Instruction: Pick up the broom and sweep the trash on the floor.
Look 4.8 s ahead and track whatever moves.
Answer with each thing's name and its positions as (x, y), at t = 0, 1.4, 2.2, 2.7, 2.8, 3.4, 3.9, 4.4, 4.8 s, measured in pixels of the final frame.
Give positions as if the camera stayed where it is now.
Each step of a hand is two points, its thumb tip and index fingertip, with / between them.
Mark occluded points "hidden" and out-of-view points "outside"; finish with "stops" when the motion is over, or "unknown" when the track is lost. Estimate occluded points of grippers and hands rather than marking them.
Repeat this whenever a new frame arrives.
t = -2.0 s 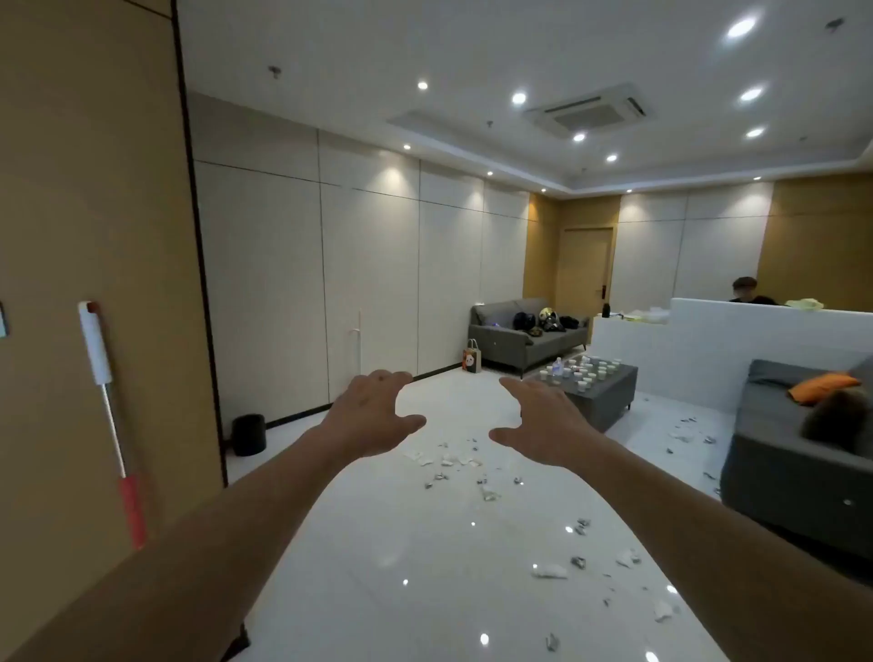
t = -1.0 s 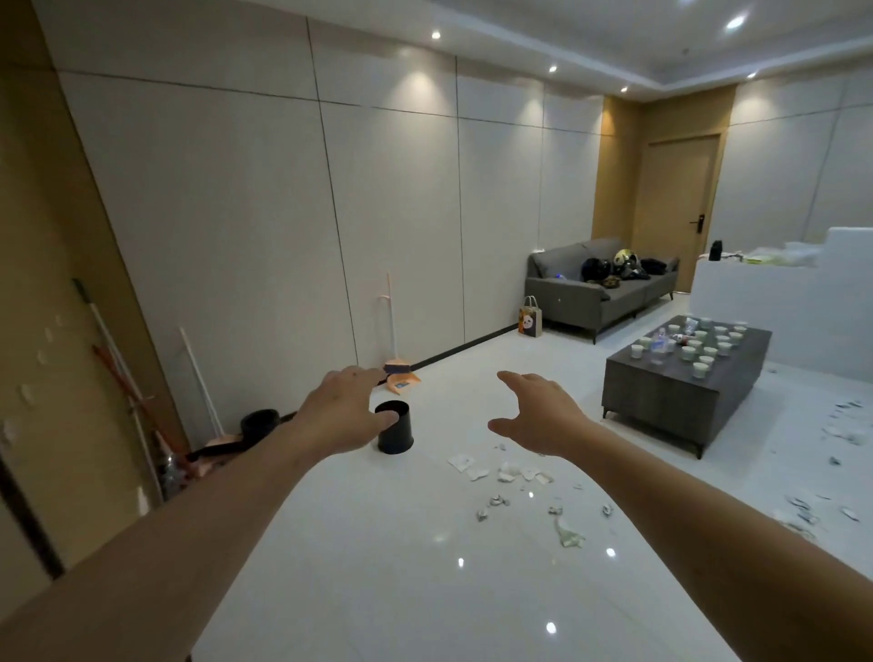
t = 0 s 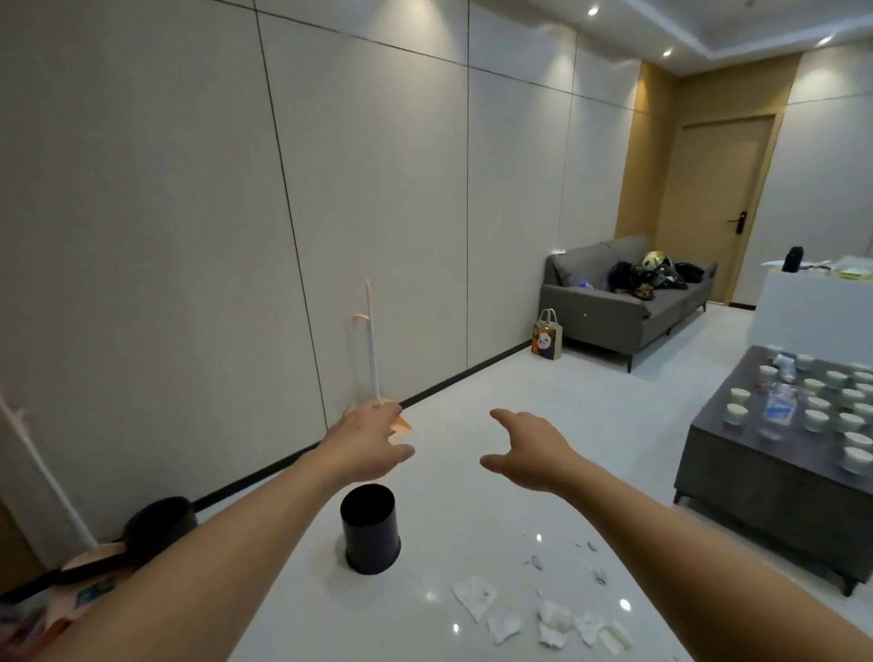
peach broom with white shaft: (374, 355) (374, 355) (372, 348) (373, 362) (377, 363) (421, 375) (466, 401) (487, 440) (517, 462)
left hand: (413, 444)/(408, 418) (387, 293)/(383, 286) (364, 313)/(363, 309) (369, 325)/(367, 326) (371, 326)/(368, 325) (396, 322)/(402, 321) (451, 340)/(463, 342) (497, 370)/(510, 375) (540, 377)/(552, 384)
right hand: (481, 456)/(493, 407) (402, 300)/(407, 294) (376, 313)/(374, 318) (370, 327)/(371, 323) (373, 328)/(374, 324) (405, 340)/(406, 338) (447, 358)/(445, 362) (476, 391)/(474, 392) (511, 401)/(511, 399)

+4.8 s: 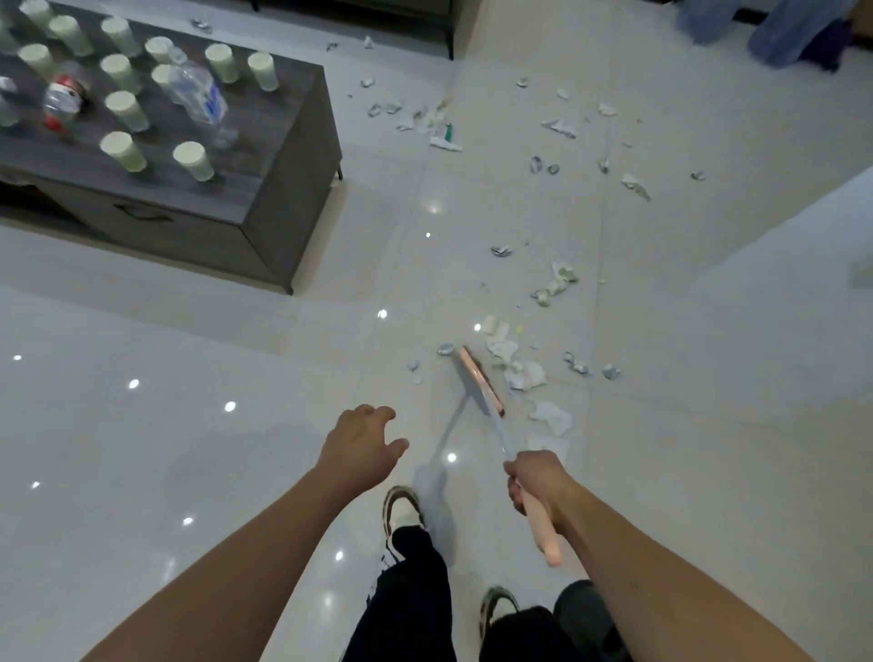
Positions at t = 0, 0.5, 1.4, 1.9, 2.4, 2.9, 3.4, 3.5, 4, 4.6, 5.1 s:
peach broom with white shaft: (505, 441) (444, 370) (446, 70) outside outside outside outside outside outside outside outside
left hand: (405, 437)/(389, 410) (380, 370)/(369, 350) (409, 88)/(397, 86) outside outside outside outside outside outside outside outside
right hand: (510, 477)/(507, 479) (451, 389)/(449, 386) (451, 90)/(454, 94) outside outside outside outside outside outside outside outside

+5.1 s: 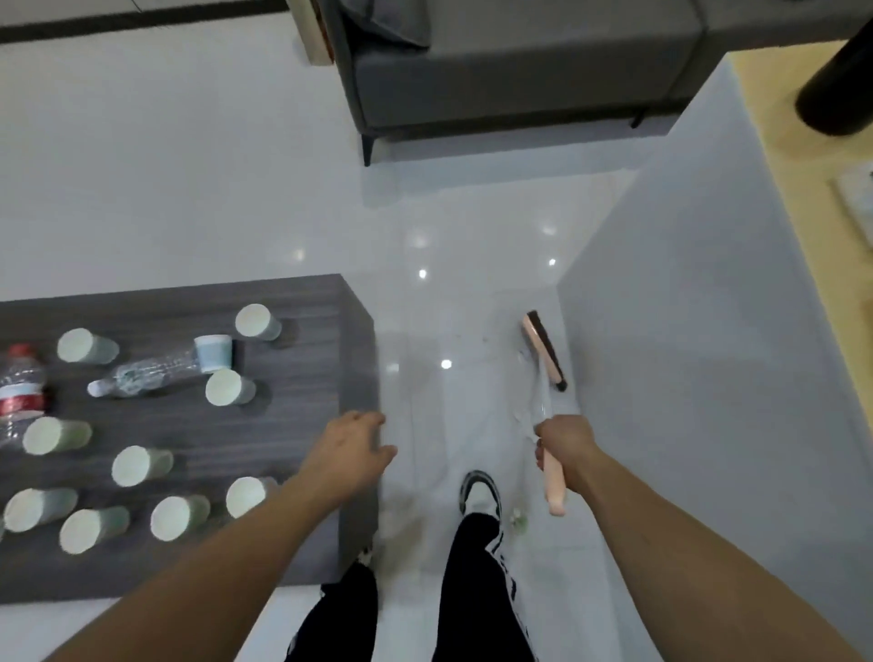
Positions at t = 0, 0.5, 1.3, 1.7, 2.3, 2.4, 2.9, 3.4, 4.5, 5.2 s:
peach broom with white shaft: (546, 407) (528, 445) outside outside outside outside outside outside outside outside
left hand: (392, 446)/(380, 418) (419, 515)/(399, 487) outside outside outside outside outside outside outside outside
right hand: (543, 437)/(543, 435) (565, 492)/(554, 490) outside outside outside outside outside outside outside outside

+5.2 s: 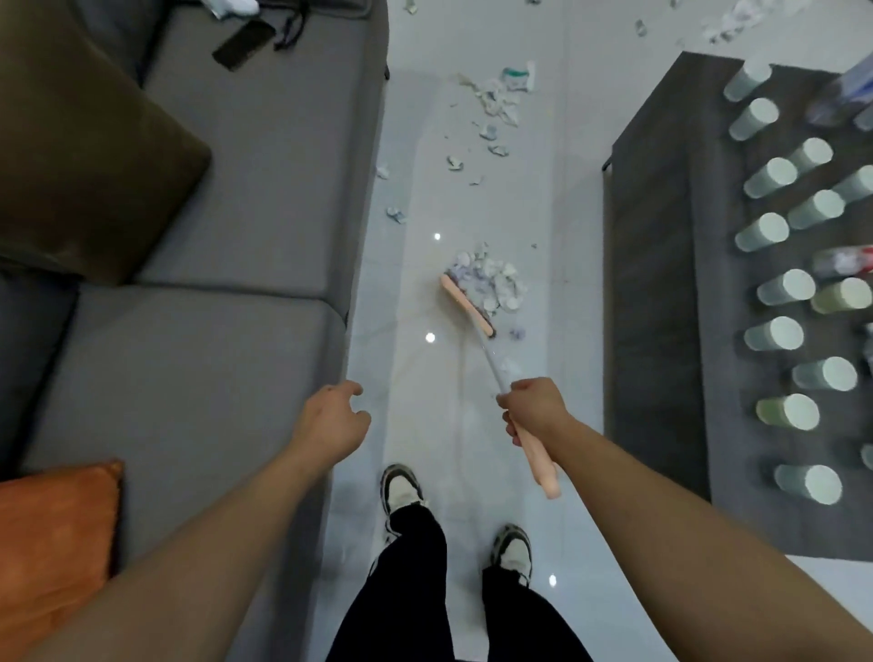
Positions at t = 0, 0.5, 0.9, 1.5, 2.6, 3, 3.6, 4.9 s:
peach broom with white shaft: (498, 375) (555, 397) (517, 261) (536, 176) (570, 86) (595, 4) (587, 115) (481, 92)
pile of crumpled paper scraps: (487, 283) (515, 245) (523, 192) (516, 118) (516, 118) outside (504, 122) (504, 122)
left hand: (360, 413)/(355, 388) (404, 342)/(407, 320) (408, 261)/(411, 246) (432, 132)/(437, 127) (489, 40)/(493, 42) (506, 51)/(502, 52) (491, 118)/(488, 115) (432, 137)/(425, 134)
right hand: (505, 407)/(506, 401) (523, 400)/(522, 394) (522, 285)/(524, 286) (515, 184)/(519, 172) (554, 95)/(558, 83) (590, 21)/(593, 16) (573, 128)/(579, 126) (504, 101)/(502, 110)

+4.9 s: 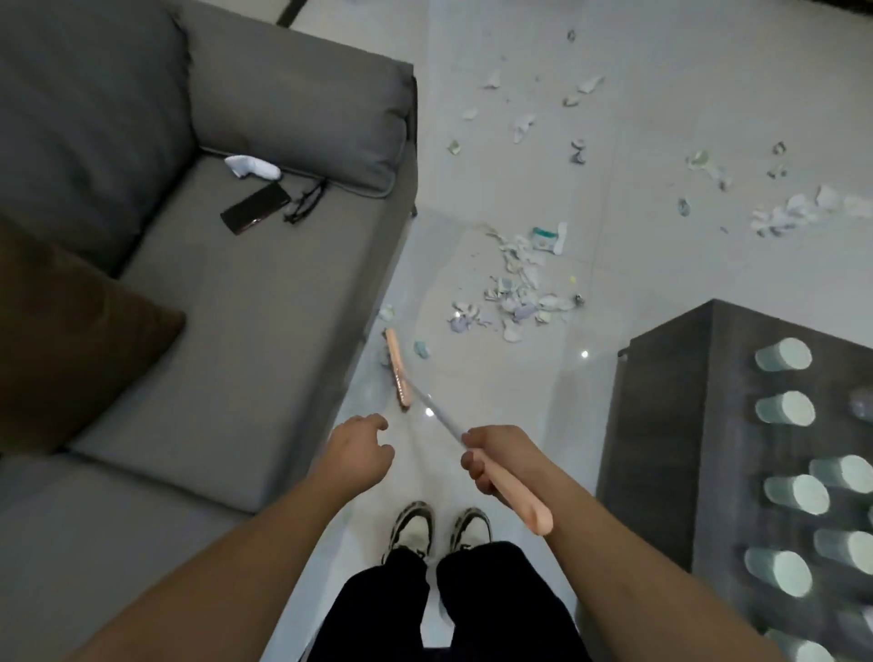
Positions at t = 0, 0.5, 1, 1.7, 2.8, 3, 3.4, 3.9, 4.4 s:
peach broom with white shaft: (445, 419) (458, 306) (554, 223) (532, 242) (541, 177) (555, 133) (611, 117) (599, 111) (596, 115)
pile of crumpled paper scraps: (521, 289) (521, 289) (546, 256) (564, 180) (566, 139) (566, 95) (543, 151) stops
left hand: (383, 443)/(383, 420) (391, 350)/(383, 338) (458, 250)/(453, 239) (469, 209)/(471, 203) (475, 147)/(481, 150) (481, 121)/(485, 125) (528, 93)/(532, 97) (538, 74)/(543, 83) (543, 50)/(550, 61)
right hand: (468, 443)/(464, 448) (463, 326)/(466, 327) (556, 253)/(565, 241) (541, 266)/(546, 259) (529, 186)/(538, 182) (551, 148)/(559, 144) (586, 119)/(586, 117) (585, 115)/(588, 116) (572, 115)/(575, 110)

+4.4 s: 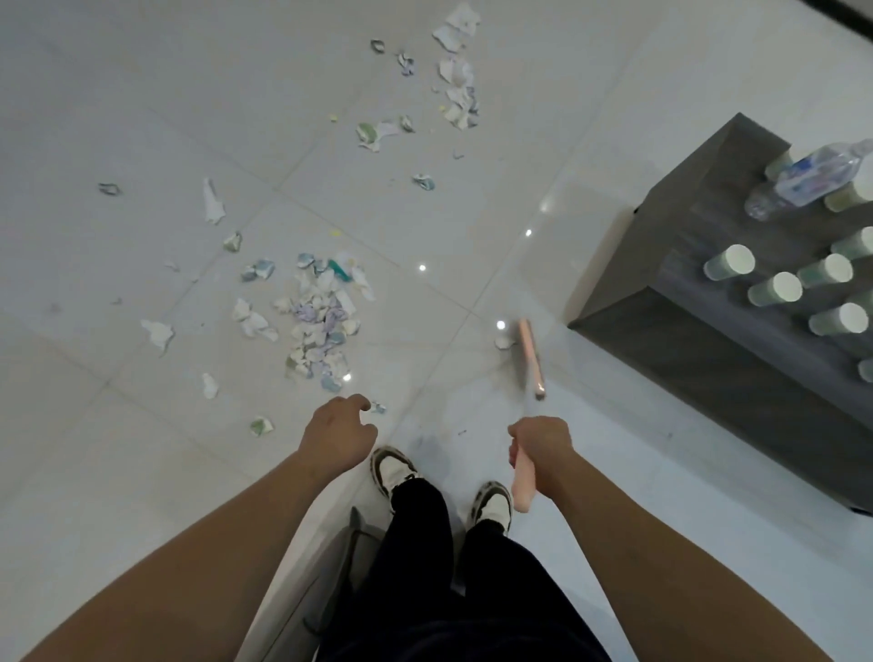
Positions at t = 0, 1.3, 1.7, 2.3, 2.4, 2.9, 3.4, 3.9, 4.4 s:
peach broom with white shaft: (528, 407) (445, 402) (553, 405) (429, 322) (394, 319) (258, 401) (354, 250) (329, 198) (311, 232)
pile of crumpled paper scraps: (322, 321) (322, 321) (322, 321) (322, 321) (318, 323) (259, 295) (277, 210) (352, 180) (352, 180)
left hand: (366, 423)/(365, 401) (363, 491)/(352, 468) (424, 471)/(406, 445) (313, 419)/(301, 404) (296, 399)/(284, 385) (266, 483)/(251, 475) (289, 327)/(273, 325) (270, 282)/(254, 281) (260, 333)/(245, 333)
right hand: (514, 436)/(514, 434) (461, 436)/(464, 425) (558, 443)/(556, 442) (455, 343)/(456, 342) (423, 342)/(421, 330) (289, 388)/(293, 384) (377, 250)/(382, 250) (353, 206)/(353, 206) (331, 248)/(329, 249)

